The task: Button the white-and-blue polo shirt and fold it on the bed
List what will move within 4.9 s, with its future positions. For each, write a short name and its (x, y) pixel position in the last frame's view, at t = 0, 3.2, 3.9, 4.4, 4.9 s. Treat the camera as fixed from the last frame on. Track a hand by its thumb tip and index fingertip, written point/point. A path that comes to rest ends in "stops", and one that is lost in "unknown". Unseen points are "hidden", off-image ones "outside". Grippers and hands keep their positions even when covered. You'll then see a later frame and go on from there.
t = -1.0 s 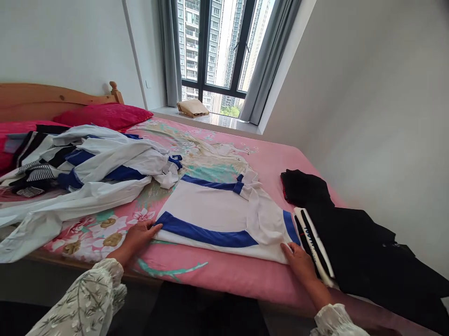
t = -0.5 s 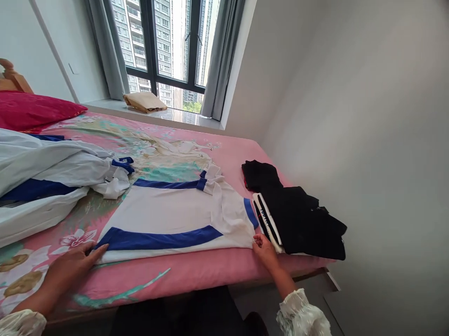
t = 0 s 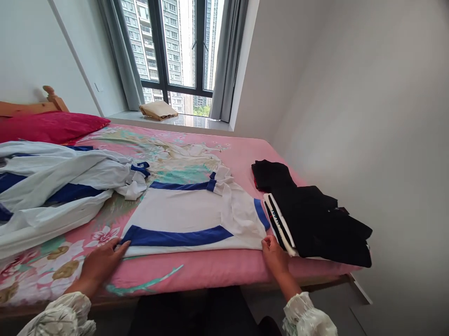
left hand: (128, 243)/(123, 243) (126, 248)/(121, 242) (124, 243)/(117, 246) (123, 251)/(121, 245) (127, 245)/(130, 235)
right hand: (265, 241)/(265, 241) (262, 240)/(263, 236) (260, 237)/(261, 238) (262, 242)/(264, 247) (211, 244)/(205, 239)

